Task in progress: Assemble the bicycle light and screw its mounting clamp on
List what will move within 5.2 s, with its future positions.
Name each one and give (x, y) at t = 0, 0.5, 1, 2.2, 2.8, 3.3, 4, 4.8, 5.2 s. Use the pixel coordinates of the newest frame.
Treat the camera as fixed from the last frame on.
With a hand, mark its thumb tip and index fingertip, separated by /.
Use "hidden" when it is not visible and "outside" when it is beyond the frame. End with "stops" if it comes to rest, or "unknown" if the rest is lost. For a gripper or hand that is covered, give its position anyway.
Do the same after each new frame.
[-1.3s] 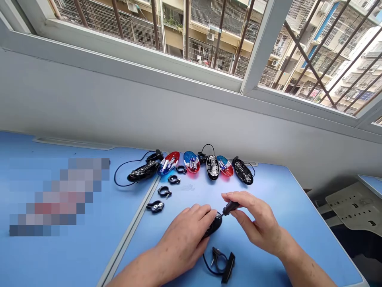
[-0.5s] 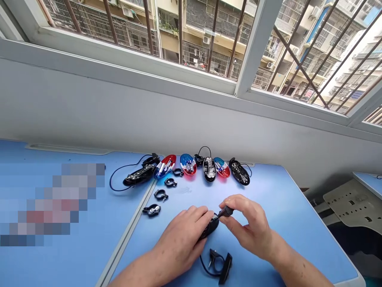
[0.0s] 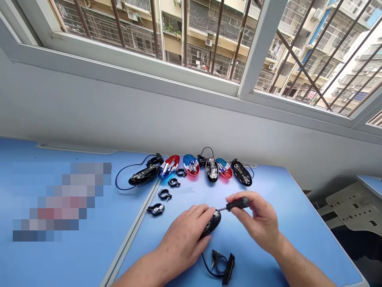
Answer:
black oval bicycle light with red and blue cover and wired switch: (209, 223) (204, 228) (208, 231) (208, 224) (209, 223) (207, 222) stops
small black screwdriver: (235, 205) (230, 202) (225, 204) (225, 203) (236, 203) (233, 205) stops
left hand: (202, 235)/(216, 216) (194, 250)/(213, 208) (190, 249)/(215, 220) (203, 240)/(214, 217) (201, 236)/(214, 217) (201, 234)/(210, 217) stops
right hand: (233, 208)/(231, 202) (227, 206)/(225, 198) (224, 210)/(220, 200) (230, 207)/(222, 194) (238, 205)/(239, 191) (235, 207)/(234, 197) (235, 208)/(234, 198) (235, 209)/(233, 200) (234, 209)/(233, 201)

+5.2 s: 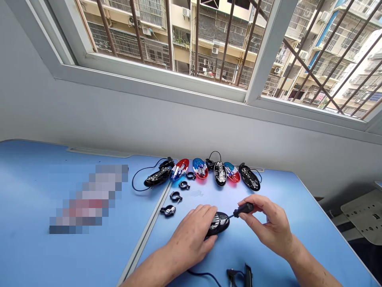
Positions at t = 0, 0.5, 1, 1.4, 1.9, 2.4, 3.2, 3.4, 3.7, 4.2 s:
black oval bicycle light with red and blue cover and wired switch: (216, 224) (216, 224) (216, 224) (216, 225) (217, 225) (216, 225) (219, 231) stops
small black screwdriver: (242, 210) (241, 208) (241, 208) (238, 212) (239, 208) (240, 211) (244, 227) (242, 223) (242, 217) (243, 214)
left hand: (211, 236)/(219, 222) (211, 237)/(220, 220) (209, 236)/(219, 220) (209, 236)/(220, 221) (209, 236)/(222, 220) (209, 235)/(221, 220) (212, 242)/(224, 233) (213, 241)/(225, 233) (213, 240)/(225, 232) (211, 243)/(222, 231)
right hand: (244, 213)/(243, 205) (243, 211)/(242, 197) (238, 211)/(241, 198) (246, 216)/(235, 202) (239, 211)/(238, 197) (243, 217)/(236, 201) (245, 234)/(239, 229) (242, 229)/(236, 224) (239, 223)/(238, 217) (236, 219)/(237, 204)

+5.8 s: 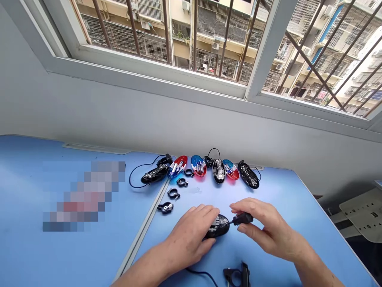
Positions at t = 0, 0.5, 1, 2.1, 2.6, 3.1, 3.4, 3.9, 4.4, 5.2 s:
black oval bicycle light with red and blue cover and wired switch: (215, 226) (215, 226) (216, 226) (216, 227) (216, 226) (215, 225) (216, 223) (211, 217) (211, 219) (214, 217)
small black screwdriver: (241, 219) (243, 218) (242, 212) (242, 215) (242, 214) (247, 205) (250, 198) (249, 198) (247, 199) (254, 194)
left hand: (209, 240)/(221, 223) (208, 238)/(221, 223) (209, 237)/(221, 222) (209, 237)/(222, 222) (209, 238)/(222, 221) (211, 238)/(220, 222) (217, 238)/(220, 219) (220, 218)/(218, 213) (222, 207)/(218, 211) (210, 230)/(219, 210)
right hand: (240, 225)/(230, 209) (243, 223)/(235, 218) (237, 215)/(238, 214) (242, 220)/(239, 215) (238, 217)/(242, 219) (245, 204)/(248, 205) (250, 196)/(252, 197) (248, 197)/(249, 197) (247, 198)/(246, 197) (255, 194)/(254, 192)

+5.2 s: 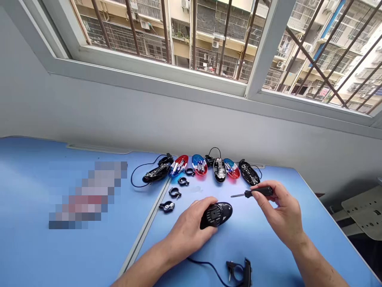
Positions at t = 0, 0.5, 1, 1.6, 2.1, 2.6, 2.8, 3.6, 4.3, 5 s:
black oval bicycle light with red and blue cover and wired switch: (215, 215) (217, 217) (217, 217) (217, 217) (216, 217) (217, 216) (217, 216) (222, 219) (216, 224) (213, 223)
small black screwdriver: (255, 192) (250, 205) (247, 205) (244, 204) (244, 202) (245, 204) (244, 204) (239, 200) (246, 194) (248, 200)
left hand: (212, 229)/(220, 209) (215, 230)/(221, 211) (215, 229)/(222, 212) (215, 229)/(221, 211) (214, 227)/(220, 213) (215, 226)/(220, 213) (215, 226)/(220, 212) (202, 241)/(226, 209) (211, 231)/(222, 216) (212, 228)/(216, 218)
right hand: (256, 192)/(255, 190) (249, 204)/(249, 203) (246, 206)/(246, 205) (244, 207)/(241, 196) (251, 206)/(242, 191) (247, 206)/(243, 200) (246, 205)/(243, 198) (240, 201)/(236, 194) (246, 197)/(245, 187) (250, 202)/(248, 191)

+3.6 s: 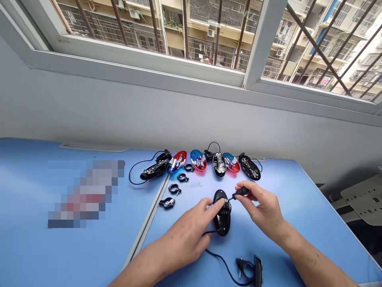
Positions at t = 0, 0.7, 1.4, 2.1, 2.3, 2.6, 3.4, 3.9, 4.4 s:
black oval bicycle light with red and blue cover and wired switch: (222, 213) (216, 218) (213, 217) (213, 221) (213, 221) (213, 221) (212, 227) stops
small black screwdriver: (239, 194) (246, 187) (248, 193) (244, 200) (242, 202) (241, 207) (234, 220) (239, 207) (240, 211)
left hand: (202, 234)/(226, 203) (211, 225)/(222, 210) (212, 221)/(216, 212) (210, 225)/(218, 219) (211, 226)/(218, 219) (212, 228)/(219, 216) (210, 228)/(217, 226) (211, 229)/(217, 226) (214, 229)/(223, 222)
right hand: (240, 195)/(236, 188) (246, 190)/(245, 181) (250, 195)/(248, 185) (243, 204)/(240, 195) (243, 207)/(239, 196) (241, 213)/(236, 202) (238, 221)/(227, 216) (238, 212)/(237, 212) (237, 217)/(233, 206)

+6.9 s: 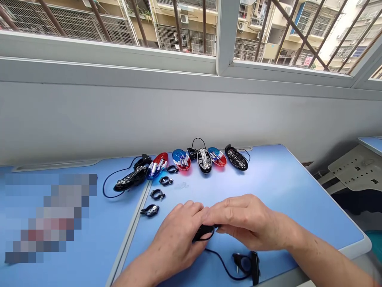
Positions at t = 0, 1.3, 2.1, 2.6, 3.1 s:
small black screwdriver: hidden (220, 213) (214, 219) stops
right hand: (221, 226)/(201, 227) (228, 218)/(207, 204) (219, 224)/(199, 212) (218, 230)/(214, 224) (221, 225)/(203, 211)

